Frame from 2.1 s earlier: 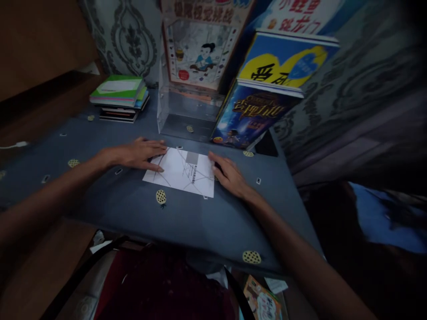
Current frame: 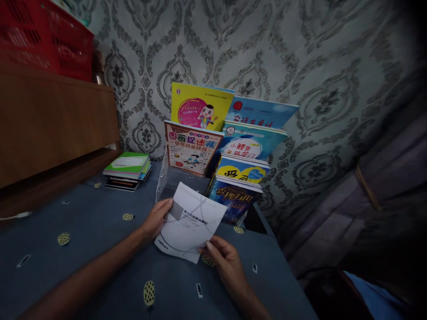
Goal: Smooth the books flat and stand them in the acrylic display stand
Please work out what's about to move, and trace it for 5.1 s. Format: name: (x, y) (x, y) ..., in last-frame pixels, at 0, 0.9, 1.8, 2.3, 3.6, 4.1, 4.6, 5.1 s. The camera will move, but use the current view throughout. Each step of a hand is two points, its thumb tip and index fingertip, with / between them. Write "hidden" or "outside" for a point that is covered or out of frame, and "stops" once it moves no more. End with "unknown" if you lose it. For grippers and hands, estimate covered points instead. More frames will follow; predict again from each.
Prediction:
white booklet with grey lines: (189, 222) (190, 160) (190, 154) (189, 152) (191, 155) stops
green children's picture book: (127, 164) (127, 164) (127, 164) (127, 164) (127, 164) (128, 165) (125, 169) (134, 216)
right hand: (206, 241)/(199, 239) (204, 177)/(198, 178) (202, 166)/(217, 146) (197, 169)/(214, 152) (186, 206)/(193, 185) (184, 241)/(187, 221) stops

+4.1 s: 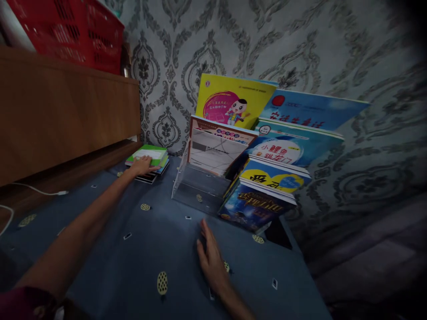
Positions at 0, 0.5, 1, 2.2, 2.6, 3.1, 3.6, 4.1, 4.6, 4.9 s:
green children's picture book: (147, 157) (145, 161) (151, 209) (183, 251) (180, 250) (179, 249) (177, 249) (180, 251) (183, 252) (185, 253)
left hand: (159, 165)/(153, 158) (145, 170)/(151, 166) (173, 216)/(168, 210) (177, 231)/(177, 219) (171, 222)/(172, 214) (170, 222)/(172, 214) (136, 251)/(150, 242) (160, 266)/(172, 256) (206, 277)/(216, 261) (214, 260)/(221, 248)
right hand: (198, 240)/(202, 220) (198, 239)/(200, 220) (199, 238)/(200, 220) (189, 250)/(188, 234) (170, 239)/(170, 223) (202, 252)/(204, 231) (201, 252)/(203, 231) (201, 251)/(202, 231) (220, 239)/(213, 222) (224, 237)/(217, 220)

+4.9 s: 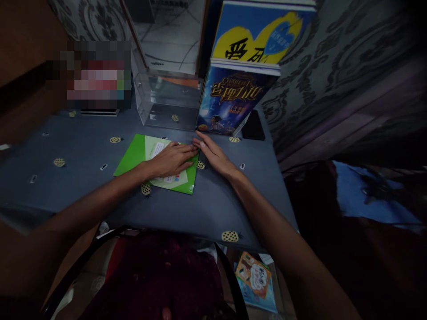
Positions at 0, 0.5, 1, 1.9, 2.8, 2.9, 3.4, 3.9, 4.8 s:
green children's picture book: (159, 163) (159, 162) (161, 163) (163, 165) (159, 160) (160, 159) (163, 167) (160, 164) (167, 145)
left hand: (192, 163)/(199, 153) (182, 198)/(195, 188) (162, 164)/(169, 153) (147, 149)/(152, 139) (118, 164)/(124, 162) (119, 172)/(126, 171) (136, 182)/(133, 170) (147, 183)/(167, 176) (145, 142)/(147, 154)
right hand: (199, 141)/(193, 130) (192, 150)/(187, 139) (187, 162)/(185, 148) (173, 160)/(172, 145) (131, 172)/(113, 173) (132, 171)/(114, 170) (142, 145)/(131, 142) (189, 158)/(180, 149) (231, 137)/(202, 143)

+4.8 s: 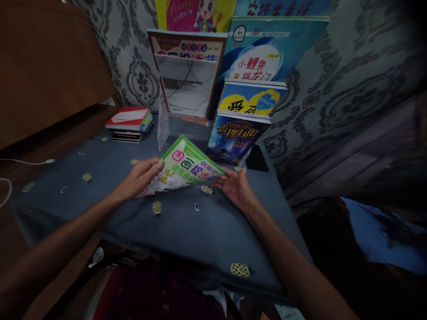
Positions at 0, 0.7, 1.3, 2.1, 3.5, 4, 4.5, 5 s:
green children's picture book: (181, 169) (178, 189) (176, 193) (177, 193) (179, 187) (180, 189) (179, 190) (177, 186)
left hand: (166, 165)/(164, 175) (162, 171)/(159, 175) (167, 168)/(169, 165) (166, 168)/(170, 163) (194, 228)/(209, 223) (187, 196)/(195, 191) (164, 161)/(172, 162) (166, 163)/(172, 163)
right hand: (235, 167)/(210, 170) (197, 196)/(203, 202) (195, 188)/(203, 200) (201, 176)/(198, 165) (200, 176)/(196, 167) (200, 178)/(196, 168) (173, 179)/(167, 174) (153, 218)/(146, 215)

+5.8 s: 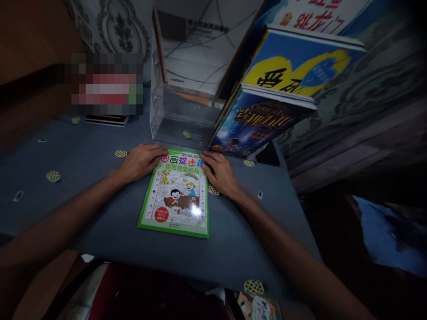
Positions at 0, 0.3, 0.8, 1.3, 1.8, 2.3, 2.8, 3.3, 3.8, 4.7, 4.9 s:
green children's picture book: (177, 190) (177, 189) (176, 189) (180, 189) (162, 187) (156, 184) (158, 184) (157, 184) (156, 194) (158, 180) (159, 178)
left hand: (162, 157)/(168, 155) (170, 159)/(175, 156) (200, 167)/(208, 165) (201, 242)/(212, 233) (187, 220)/(178, 219) (192, 190)/(184, 186) (192, 186)/(184, 187) (194, 189)/(185, 187) (164, 176)/(164, 163) (164, 162)/(154, 153) (164, 161)/(156, 154)
right hand: (203, 164)/(196, 155) (210, 161)/(203, 149) (211, 156)/(205, 145) (208, 158)/(203, 148) (209, 162)/(200, 154) (214, 169)/(203, 162) (217, 167)/(206, 159) (217, 172)/(206, 165) (200, 186)/(193, 185) (188, 163)/(183, 157) (185, 162)/(181, 154)

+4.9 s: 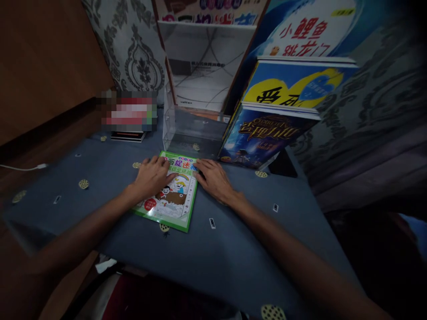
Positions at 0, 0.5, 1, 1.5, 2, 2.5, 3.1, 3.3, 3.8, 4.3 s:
left hand: (175, 173)/(167, 166) (167, 165)/(169, 160) (166, 165)/(169, 161) (166, 165)/(170, 161) (167, 166)/(172, 161) (193, 174)/(198, 167) (160, 174)/(167, 163) (161, 173)/(168, 164) (161, 173)/(169, 165) (150, 195)/(158, 185)
right hand: (194, 173)/(191, 166) (194, 175)/(195, 163) (194, 178)/(195, 164) (193, 179)/(192, 172) (194, 179)/(192, 173) (199, 175)/(197, 158) (191, 185)/(190, 177) (186, 210)/(182, 200) (177, 233)/(171, 225) (178, 232)/(173, 224)

